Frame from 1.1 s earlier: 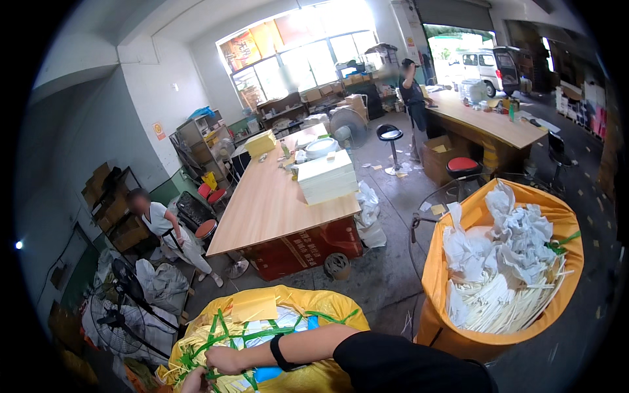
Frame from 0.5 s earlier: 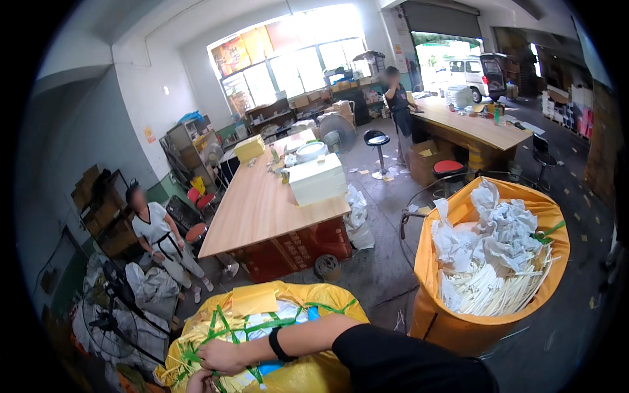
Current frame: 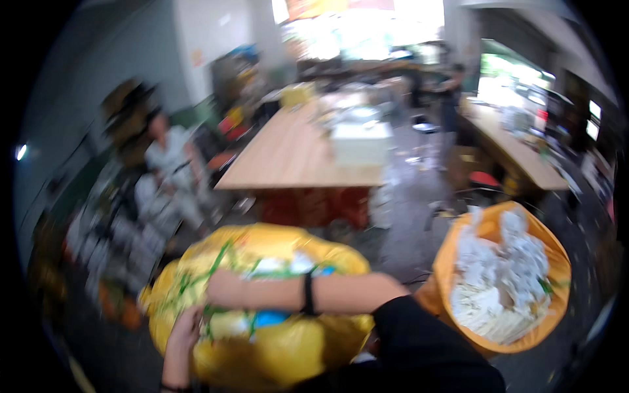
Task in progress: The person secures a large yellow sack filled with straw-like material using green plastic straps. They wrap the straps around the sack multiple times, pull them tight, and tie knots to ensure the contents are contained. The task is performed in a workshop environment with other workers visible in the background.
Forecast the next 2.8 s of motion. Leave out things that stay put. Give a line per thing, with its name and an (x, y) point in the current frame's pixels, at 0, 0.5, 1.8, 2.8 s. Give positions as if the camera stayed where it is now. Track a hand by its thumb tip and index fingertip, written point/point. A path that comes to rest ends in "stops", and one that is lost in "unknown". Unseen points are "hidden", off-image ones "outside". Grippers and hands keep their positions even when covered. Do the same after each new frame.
green plastic strap: (207, 310) (229, 301) (238, 277) (237, 292)
left hand: (200, 304)/(208, 303) (209, 301)/(215, 305) (213, 302)/(218, 299) (229, 306)/(220, 295)
right hand: (219, 300)/(222, 295) (248, 292)/(250, 286) (252, 296)/(257, 286) (250, 276)/(263, 276)

